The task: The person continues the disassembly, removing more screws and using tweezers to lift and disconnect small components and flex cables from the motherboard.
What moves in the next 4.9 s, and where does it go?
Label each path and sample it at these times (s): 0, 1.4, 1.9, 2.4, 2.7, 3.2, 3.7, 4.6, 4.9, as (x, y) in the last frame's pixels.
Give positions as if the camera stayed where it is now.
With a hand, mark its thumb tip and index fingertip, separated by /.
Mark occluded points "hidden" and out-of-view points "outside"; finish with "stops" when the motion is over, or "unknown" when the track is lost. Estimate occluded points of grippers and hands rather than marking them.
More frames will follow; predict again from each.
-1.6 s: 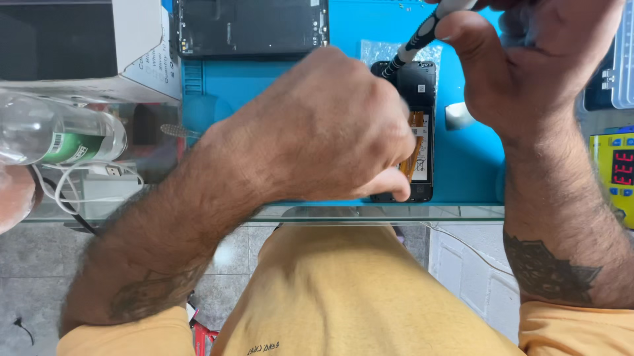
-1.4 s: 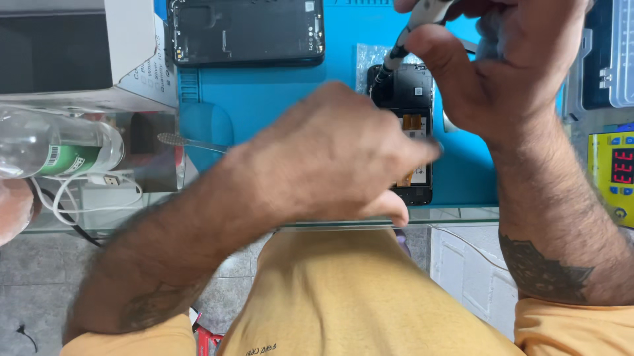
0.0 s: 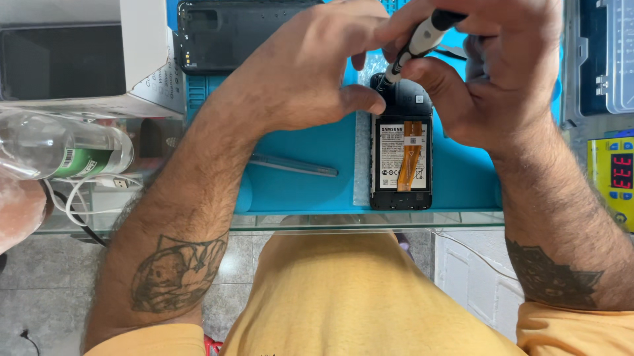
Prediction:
black and white precision screwdriver: (420, 42) (433, 39) (429, 30) (433, 33) (435, 25) outside outside (139, 34) (187, 19)
left hand: (387, 117)/(430, 19) (430, 103)/(416, 55) (423, 90)/(412, 68) (424, 85)/(409, 63) (429, 77)/(404, 53) (400, 17)/outside (403, 22)/outside (300, 17)/outside (331, 3)/outside
right hand: (403, 70)/(385, 44) (448, 82)/(462, 34) (417, 53)/(442, 33) (406, 77)/(463, 21) (413, 82)/(470, 8) (396, 48)/(412, 26) (395, 40)/(406, 42) (254, 5)/(273, 4) outside

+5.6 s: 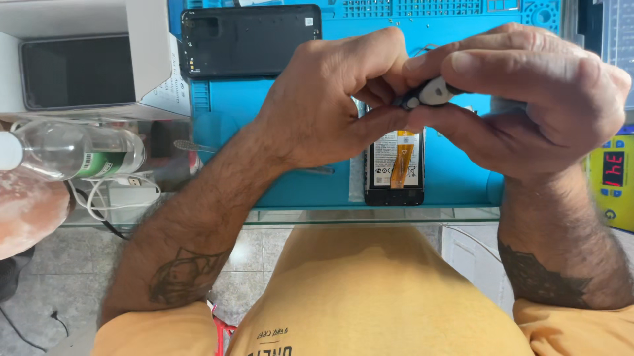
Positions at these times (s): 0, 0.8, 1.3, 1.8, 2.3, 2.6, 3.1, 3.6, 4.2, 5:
black and white precision screwdriver: (432, 92) (413, 84) (410, 84) (402, 83) (405, 74) (404, 69) (403, 81) (421, 73) (408, 79) (412, 88)
left hand: (433, 127)/(395, 99) (421, 113)/(390, 91) (419, 117)/(387, 93) (371, 168)/(381, 102) (373, 168)/(386, 96) (371, 167)/(391, 90) (375, 165)/(384, 90) (372, 164)/(393, 98) stops
right hand: (411, 118)/(461, 65) (387, 116)/(435, 63) (386, 118)/(435, 62) (374, 118)/(403, 71) (384, 112)/(412, 49) (383, 98)/(404, 45) (400, 99)/(403, 56) (409, 103)/(443, 37) (388, 111)/(423, 53) (377, 122)/(409, 75)

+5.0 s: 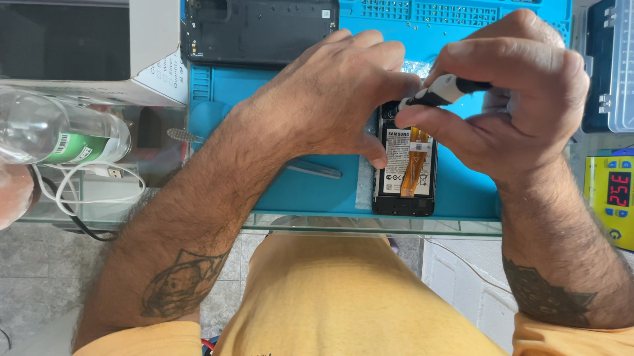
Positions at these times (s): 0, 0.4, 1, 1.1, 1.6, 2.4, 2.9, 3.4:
left hand: (387, 170)/(414, 104) (383, 169)/(390, 102) (382, 168)/(383, 105) (379, 170)/(389, 103) (384, 169)/(406, 105) (384, 170)/(412, 106) (380, 171)/(418, 93) (383, 173)/(392, 107)
right hand: (401, 125)/(439, 77) (411, 115)/(423, 77) (419, 111)/(440, 68) (424, 105)/(442, 62) (418, 107)/(466, 52) (417, 107)/(464, 51) (423, 109)/(434, 61) (440, 108)/(467, 47)

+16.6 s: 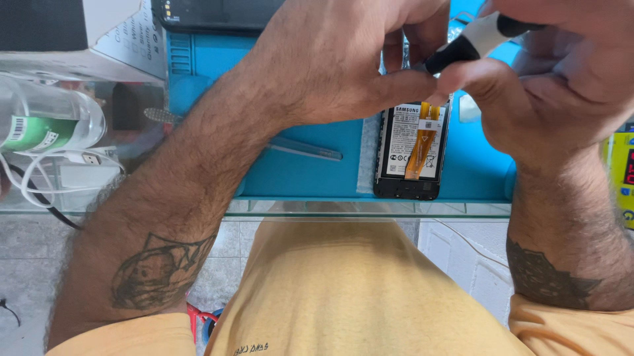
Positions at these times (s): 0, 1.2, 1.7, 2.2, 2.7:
black and white precision screwdriver: (475, 40) (470, 38) (457, 46) (458, 45) outside
left hand: (440, 98)/(421, 60) (454, 103)/(435, 47) (450, 100)/(448, 51) (442, 101)/(423, 70) outside
right hand: (454, 74)/(517, 10) (459, 77)/outside (505, 59)/outside (490, 58)/(476, 10) (454, 23)/outside

